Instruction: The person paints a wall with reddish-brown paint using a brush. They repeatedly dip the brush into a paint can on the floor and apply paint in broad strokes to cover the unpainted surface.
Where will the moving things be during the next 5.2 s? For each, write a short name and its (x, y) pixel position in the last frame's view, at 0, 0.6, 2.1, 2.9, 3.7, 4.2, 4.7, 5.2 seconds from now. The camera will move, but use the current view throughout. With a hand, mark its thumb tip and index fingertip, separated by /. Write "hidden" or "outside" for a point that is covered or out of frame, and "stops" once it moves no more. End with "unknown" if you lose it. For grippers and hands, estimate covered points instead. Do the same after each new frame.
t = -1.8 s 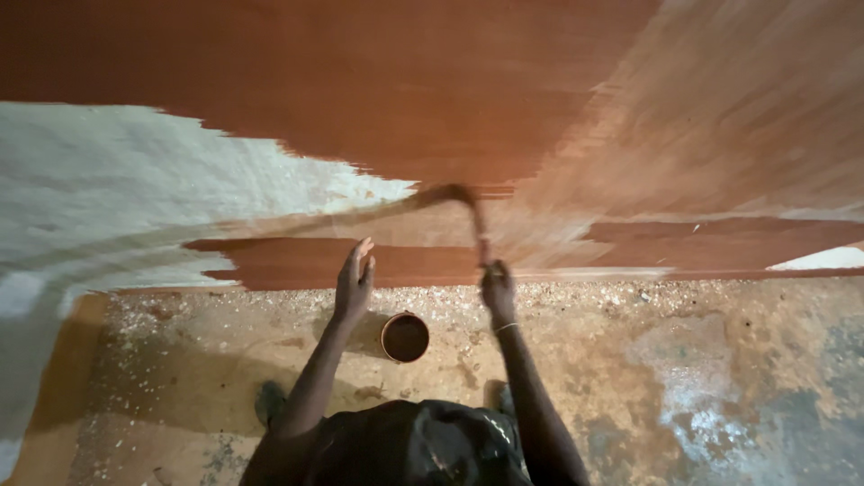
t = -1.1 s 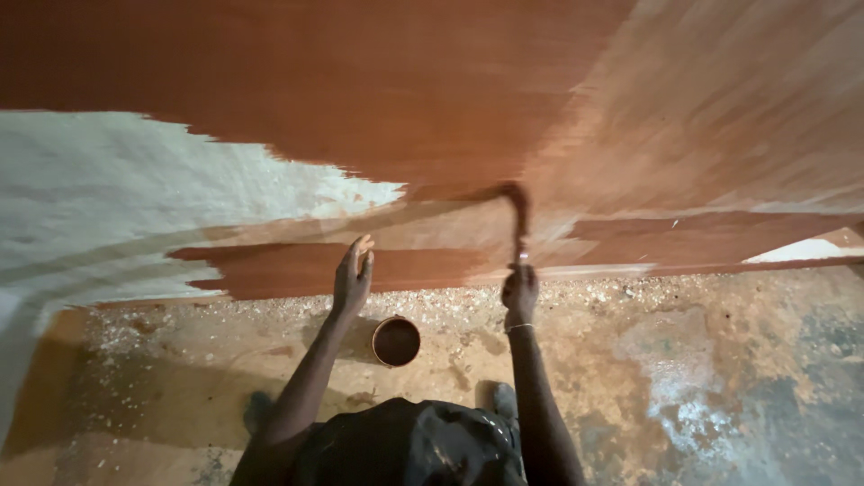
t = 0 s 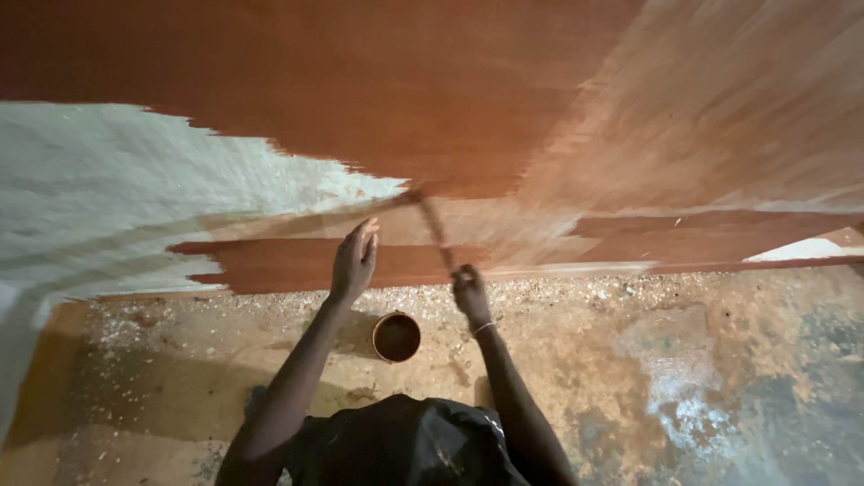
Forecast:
paintbrush with reddish-brown bristles: (441, 244) (411, 247) (544, 235) (502, 240) (404, 253) (451, 245) (556, 252) (509, 247)
left hand: (375, 236)/(372, 218) (363, 245)/(364, 231) (368, 250)/(368, 242) (374, 252)/(376, 244) (367, 250)/(371, 243) (366, 251)/(372, 248) (375, 255)/(377, 246) (379, 258)/(380, 251)
right hand: (456, 268)/(454, 272) (428, 272)/(431, 273) (531, 256)/(529, 265) (501, 262)/(500, 269) (424, 278)/(428, 279) (455, 271)/(456, 279) (547, 269)/(548, 277) (510, 273)/(511, 273)

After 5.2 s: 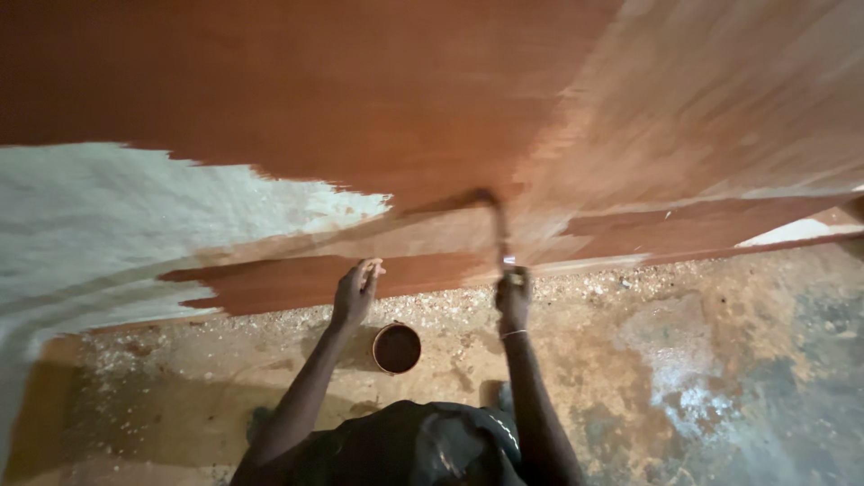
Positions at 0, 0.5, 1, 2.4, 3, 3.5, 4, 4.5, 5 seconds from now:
paintbrush with reddish-brown bristles: (505, 248) (395, 254) (436, 243) (415, 231) (519, 217) (497, 224) (398, 255) (515, 241) (513, 243)
right hand: (508, 274)/(509, 274) (418, 282)/(421, 283) (448, 271)/(447, 272) (426, 258)/(428, 257) (516, 244)/(515, 249) (504, 243)/(501, 247) (428, 276)/(430, 275) (508, 260)/(508, 265) (517, 263)/(518, 265)

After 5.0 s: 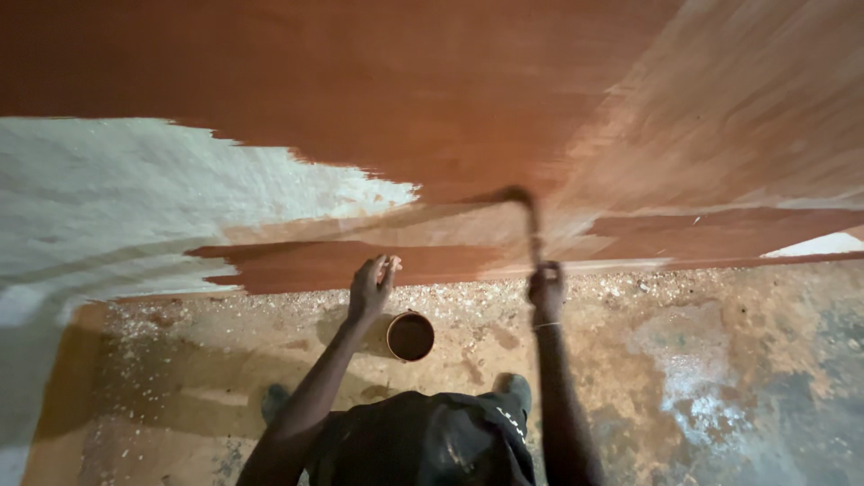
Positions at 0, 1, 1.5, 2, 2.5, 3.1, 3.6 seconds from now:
paintbrush with reddish-brown bristles: (536, 242) (499, 232) (564, 238) (403, 234) (412, 220) (582, 227) (560, 239)
left hand: (393, 262)/(393, 258) (404, 270)/(402, 265) (397, 267)/(395, 263) (401, 265)/(402, 257) (405, 269)/(404, 262) (405, 276)/(401, 268) (407, 280)/(404, 276)
right hand: (538, 262)/(539, 264) (509, 249)/(504, 259) (560, 265)/(560, 271) (422, 268)/(425, 260) (421, 265)/(425, 239) (573, 251)/(575, 256) (562, 260)/(561, 264)

